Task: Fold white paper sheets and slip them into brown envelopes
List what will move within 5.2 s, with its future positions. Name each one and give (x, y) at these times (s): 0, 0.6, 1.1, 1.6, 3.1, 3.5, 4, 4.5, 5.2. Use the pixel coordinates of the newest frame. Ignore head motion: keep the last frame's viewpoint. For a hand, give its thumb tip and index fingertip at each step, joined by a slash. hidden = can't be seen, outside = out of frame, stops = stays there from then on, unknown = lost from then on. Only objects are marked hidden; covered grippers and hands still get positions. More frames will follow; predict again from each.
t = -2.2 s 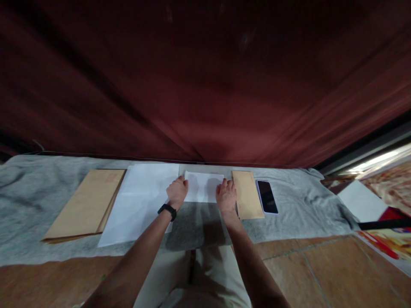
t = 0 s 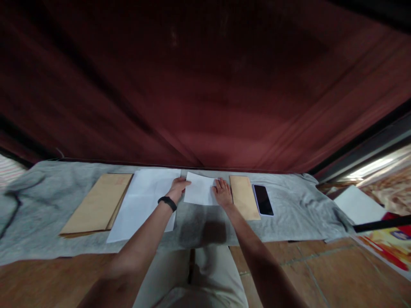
white paper sheet: (200, 190) (200, 208) (200, 208) (203, 209) (201, 209) (201, 209) (200, 211) (200, 209) (199, 206)
left hand: (192, 181)/(187, 179) (203, 227)/(199, 227) (211, 209)/(213, 199) (207, 200)/(208, 189) (192, 236)/(203, 226) (190, 232)/(195, 230) (187, 228)/(188, 226) (185, 216)/(183, 216) (185, 209)/(183, 210)
right hand: (215, 187)/(216, 181) (209, 219)/(207, 209) (208, 225)/(208, 212) (210, 236)/(208, 220) (210, 237)/(207, 225) (217, 231)/(210, 228) (219, 224)/(217, 225) (216, 211)/(216, 214) (214, 206)/(218, 210)

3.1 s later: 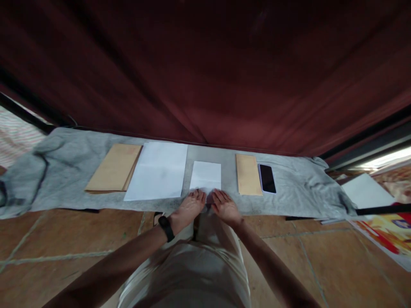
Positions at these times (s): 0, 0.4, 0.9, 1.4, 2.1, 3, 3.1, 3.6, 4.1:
left hand: (197, 203)/(207, 196) (195, 199)/(199, 198) (192, 196)/(193, 194) (190, 186)/(188, 186) (191, 180)/(189, 181) (190, 173)/(188, 173) (190, 173)/(187, 173) (190, 172)/(188, 172) (205, 183)/(205, 176)
right hand: (213, 205)/(210, 195) (220, 201)/(214, 198) (222, 195)/(220, 196) (220, 185)/(219, 188) (219, 180)/(222, 184) (217, 172)/(220, 178) (217, 172)/(220, 177) (212, 178)/(212, 172) (210, 183)/(210, 174)

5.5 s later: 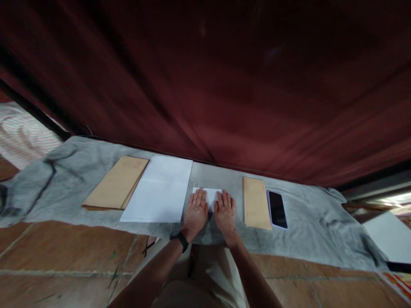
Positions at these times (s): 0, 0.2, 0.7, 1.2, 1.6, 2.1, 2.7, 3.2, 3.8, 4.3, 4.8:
white paper sheet: (209, 198) (207, 196) (208, 195) (208, 199) (214, 196) (215, 210) (216, 208) (216, 210) (214, 212) (214, 209) (217, 213)
left hand: (205, 204)/(205, 192) (203, 207)/(205, 193) (208, 203)/(207, 190) (203, 207)/(199, 194) (203, 192)/(209, 184) (200, 225)/(209, 222) (218, 217)/(214, 201) (214, 223)/(215, 208) (211, 243)/(214, 224) (215, 236)/(218, 220) (211, 214)/(211, 200)
right hand: (217, 203)/(217, 193) (207, 201)/(204, 192) (214, 204)/(214, 193) (215, 198)/(214, 187) (221, 186)/(217, 185) (231, 232)/(220, 225) (218, 217)/(219, 204) unknown

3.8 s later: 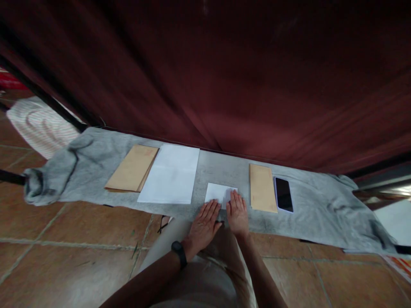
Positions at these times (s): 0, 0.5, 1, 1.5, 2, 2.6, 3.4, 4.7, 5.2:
white paper sheet: (220, 195) (220, 193) (224, 196) (221, 195) (237, 180) (224, 201) stops
left hand: (218, 222)/(220, 206) (222, 216)/(224, 202) (218, 197)/(218, 185) (213, 188)/(215, 185) (222, 183)/(223, 185) (208, 214)/(215, 214) (216, 211)/(221, 206) (220, 230)/(224, 214) (214, 228)/(216, 212)
right hand: (227, 206)/(229, 193) (227, 221)/(224, 207) (231, 218)/(230, 205) (235, 191)/(231, 184) (251, 187)/(246, 187) (235, 218)/(229, 210) (230, 213)/(231, 200) (229, 228)/(227, 214) (235, 206)/(232, 196)

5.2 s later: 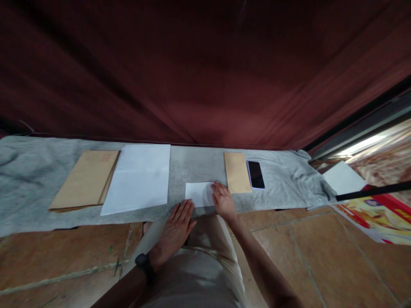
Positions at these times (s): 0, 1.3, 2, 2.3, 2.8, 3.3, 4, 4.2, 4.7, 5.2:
white paper sheet: (200, 194) (201, 189) (202, 189) (203, 184) (201, 189) (203, 188) (207, 184) (206, 187) (197, 190) (196, 189)
left hand: (194, 222)/(195, 206) (197, 203)/(196, 201) (195, 201)/(192, 204) unknown
right hand: (214, 196)/(210, 187) (210, 197)/(210, 197) (212, 196)/(209, 190) (193, 200)/(189, 193) (195, 187)/(192, 180) (199, 213)/(192, 205) (215, 193)/(211, 189) (217, 192)/(214, 191) unknown

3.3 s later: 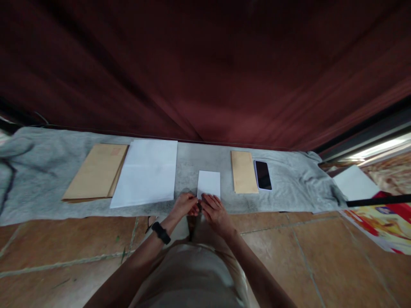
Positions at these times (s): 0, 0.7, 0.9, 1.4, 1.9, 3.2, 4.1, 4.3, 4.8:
white paper sheet: (209, 186) (214, 182) (213, 185) (204, 188) (202, 187) (205, 195) (203, 198) (203, 187) (206, 186)
left hand: (200, 199)/(198, 204) (200, 192)/(199, 192) (203, 194)/(201, 190) (202, 194)/(199, 193) (194, 188)/(191, 189) (196, 197)/(195, 199) (190, 188)/(190, 192) (186, 184)/(187, 187) (189, 189)/(189, 182)
right hand: (205, 211)/(198, 202) (222, 192)/(218, 188) (224, 192)/(221, 190) unknown

